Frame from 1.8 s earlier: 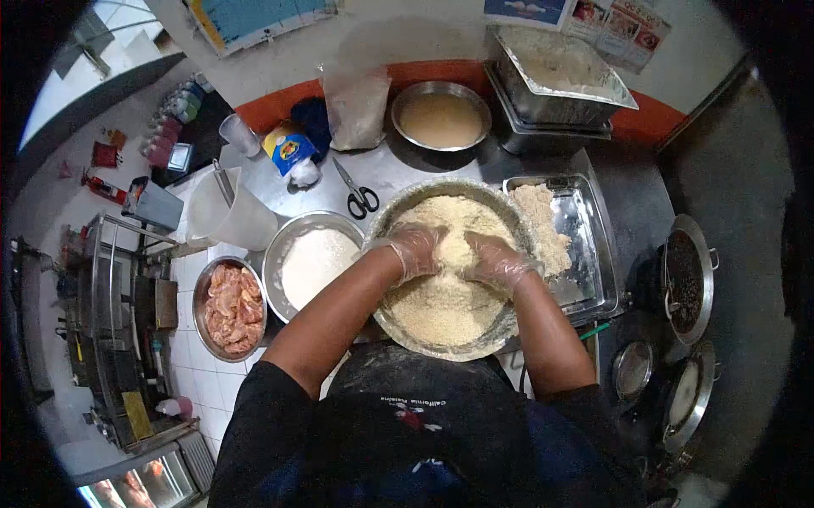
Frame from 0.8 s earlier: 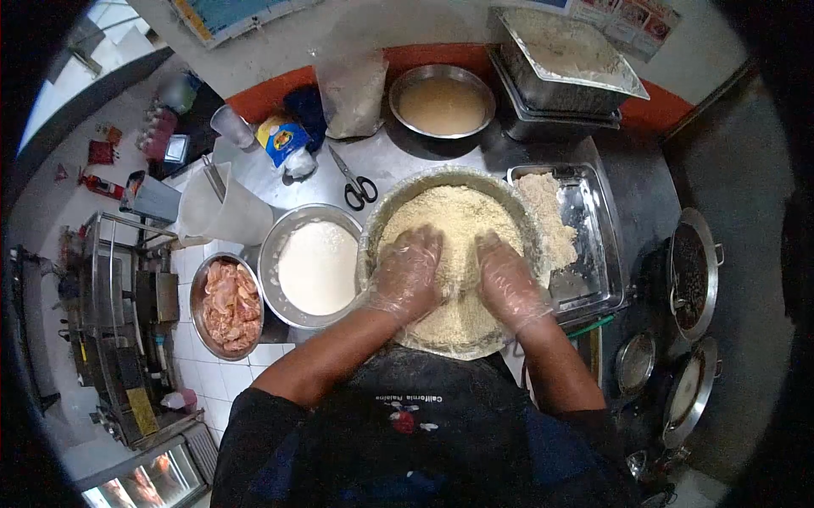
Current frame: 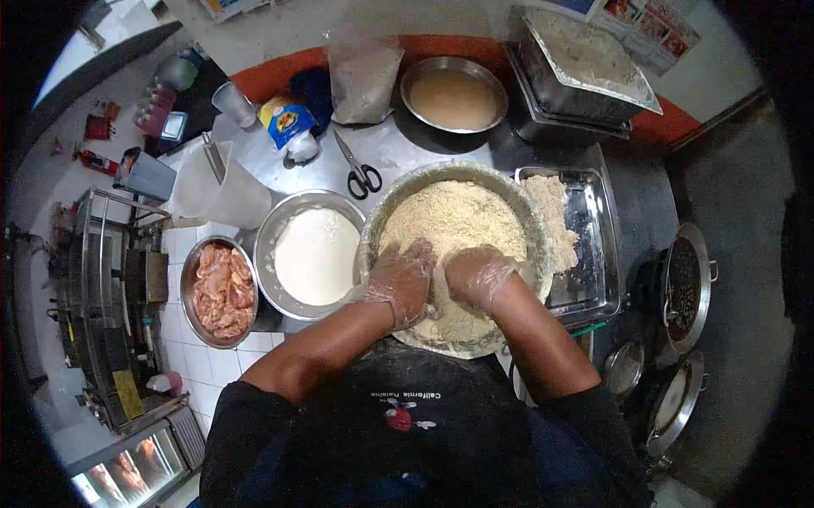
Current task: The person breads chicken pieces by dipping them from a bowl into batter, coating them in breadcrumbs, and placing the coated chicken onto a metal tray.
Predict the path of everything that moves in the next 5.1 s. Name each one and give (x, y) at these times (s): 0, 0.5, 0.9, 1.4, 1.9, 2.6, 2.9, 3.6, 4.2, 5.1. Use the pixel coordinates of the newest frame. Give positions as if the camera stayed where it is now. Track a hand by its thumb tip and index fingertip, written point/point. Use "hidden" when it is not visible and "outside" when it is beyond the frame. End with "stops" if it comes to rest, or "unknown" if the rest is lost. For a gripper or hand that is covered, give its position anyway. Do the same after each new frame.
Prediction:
chicken piece: (440, 279) (454, 273) (467, 267) (483, 258) (497, 272) (556, 272) (552, 273) hidden hidden hidden
left hand: (431, 303)/(428, 257) (435, 311)/(421, 272) (445, 255)/(423, 224) (460, 271)/(478, 244) (437, 294)/(446, 236) (413, 315)/(411, 260) (404, 318)/(402, 268) (78, 260)/(84, 225) (80, 227)/(84, 208) (150, 303)/(155, 297)
right hand: (460, 283)/(460, 282) (454, 273)/(456, 270) (483, 319)/(476, 307) (495, 285)/(502, 242) (506, 275)/(508, 246) (567, 275)/(565, 262) (559, 280)/(566, 262) (359, 303)/(370, 276) (198, 317)/(191, 295) (137, 358)/(135, 345)

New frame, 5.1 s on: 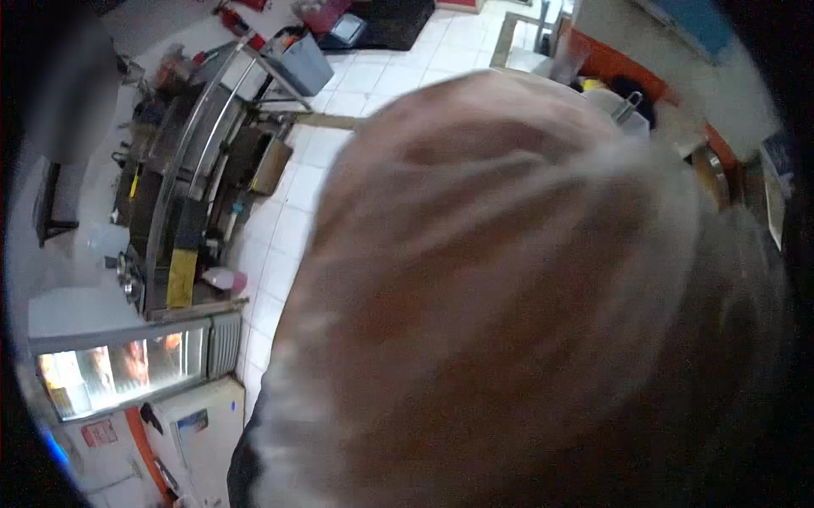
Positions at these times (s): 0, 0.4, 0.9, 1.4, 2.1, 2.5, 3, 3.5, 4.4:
chicken piece: hidden hidden (514, 236) (531, 244) (547, 242) (555, 246) (563, 234) (587, 242) (628, 248)
left hand: (392, 201)/(389, 195) (387, 221)/(386, 214) (415, 226)/(410, 190) (510, 266)/(515, 220) (546, 248)/(545, 217) (555, 244)/(542, 214) (574, 233)/(572, 213) (595, 238)/(592, 214) (557, 229)/(550, 221)
right hand: (554, 313)/(551, 288) (589, 280)/(589, 265) (515, 256)/(505, 231) (539, 238)/(536, 223) (564, 253)/(567, 231) (588, 251)/(587, 252) (581, 261)/(571, 249) (614, 255)/(600, 240) (639, 250)/(635, 248)

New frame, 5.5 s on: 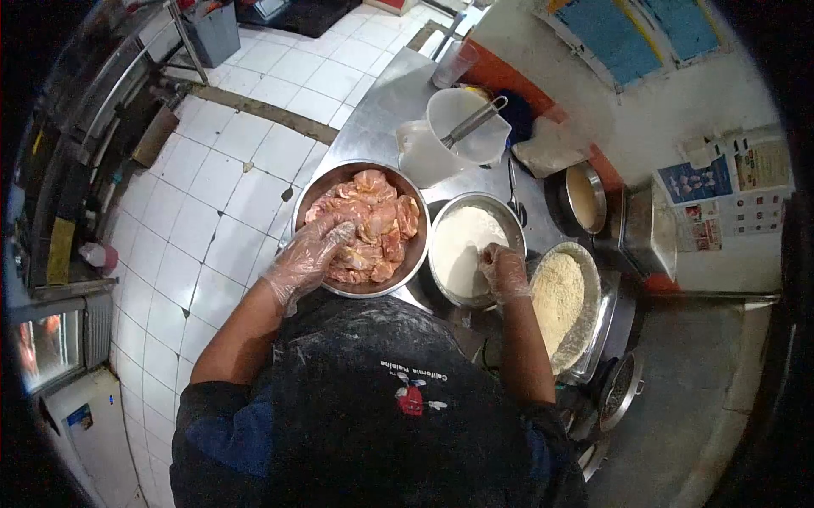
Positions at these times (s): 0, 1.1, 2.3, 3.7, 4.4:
chicken piece: (481, 264) (511, 257) (562, 295) (559, 299) hidden
left hand: (347, 227)/(351, 220) (339, 235)/(348, 231) (552, 348)/(559, 312) (559, 305)/(559, 280) (553, 322)/(558, 293)
right hand: (483, 255)/(489, 257) (535, 252)/(538, 251) (559, 333)/(579, 315) (559, 312)/(564, 295) (566, 331)/(580, 309)

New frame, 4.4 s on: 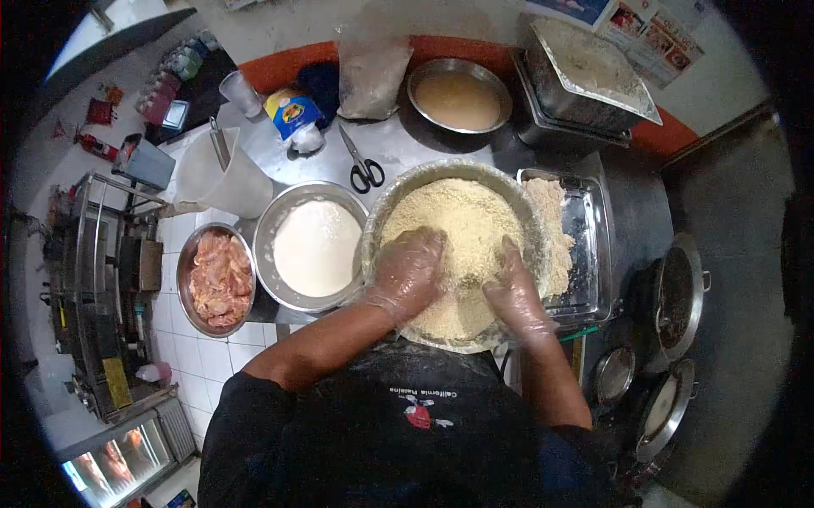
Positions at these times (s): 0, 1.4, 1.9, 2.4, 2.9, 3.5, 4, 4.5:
chicken piece: hidden hidden hidden (474, 248) (460, 265) (500, 248) (574, 288) (539, 301)
left hand: (436, 283)/(433, 239) (434, 311)/(422, 273) (438, 255)/(422, 224) (456, 255)/(468, 227) (443, 252)/(465, 236) (434, 278)/(430, 216) (435, 293)/(442, 247) (444, 300)/(451, 258)
right hand: (484, 282)/(501, 240) (456, 272)/(455, 267) (486, 286)/(485, 279) (481, 270)/(490, 226) (476, 287)/(463, 252) (506, 253)/(503, 241) (595, 284)/(588, 271) (561, 308)/(560, 297)

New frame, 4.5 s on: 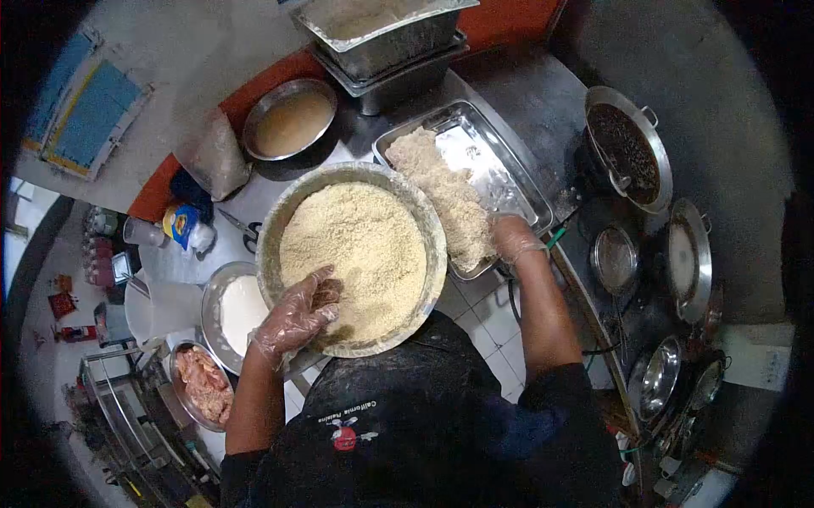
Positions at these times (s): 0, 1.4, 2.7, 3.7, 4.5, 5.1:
chicken piece: hidden (203, 373) (194, 390) (183, 386) (262, 318) (235, 334)
left hand: (337, 311)/(332, 269) (187, 414)/(185, 401) (187, 404)/(183, 390) (188, 410)/(182, 386) (189, 412)/(185, 393) (193, 408)/(192, 391)
right hand: (498, 238)/(493, 228) (188, 349)/(192, 345) (180, 395)/(184, 393) (174, 385)/(170, 387) (251, 312)/(254, 308) (225, 328)/(223, 324)

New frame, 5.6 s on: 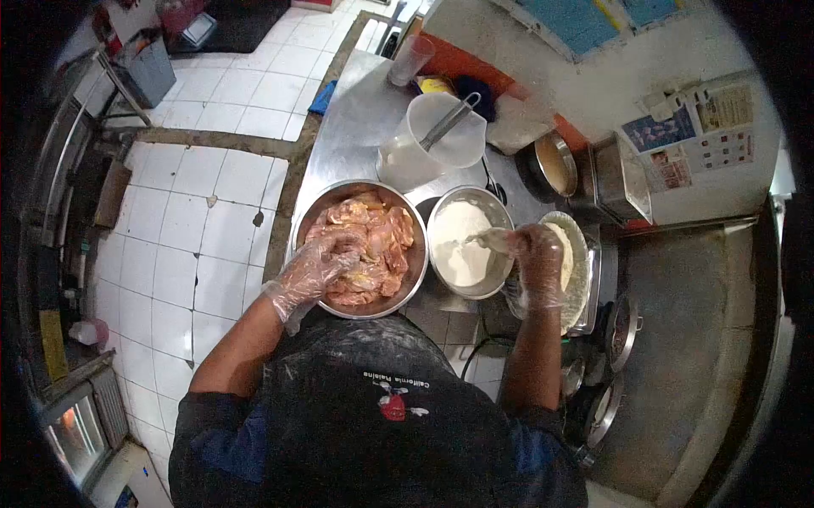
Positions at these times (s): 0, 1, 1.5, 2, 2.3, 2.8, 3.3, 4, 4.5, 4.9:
chicken piece: (497, 240) (550, 265) (544, 263) hidden hidden hidden (540, 268) (544, 272) (544, 266) hidden
left hand: (358, 260)/(358, 243) (560, 301)/(554, 274) (535, 314)/(534, 279) (553, 279)/(545, 249) (544, 270)/(539, 241) (540, 269)/(535, 240) (536, 280)/(533, 255) (544, 268)/(536, 247) (548, 278)/(541, 256) (545, 298)/(537, 267)
right hand: (518, 237)/(520, 234) (569, 266)/(570, 254) (535, 313)/(556, 279) (561, 283)/(564, 262) (556, 275)/(553, 251) (568, 285)/(572, 256) (547, 283)/(545, 261) (553, 297)/(553, 270) (546, 277)/(547, 253) (544, 308)/(551, 279)

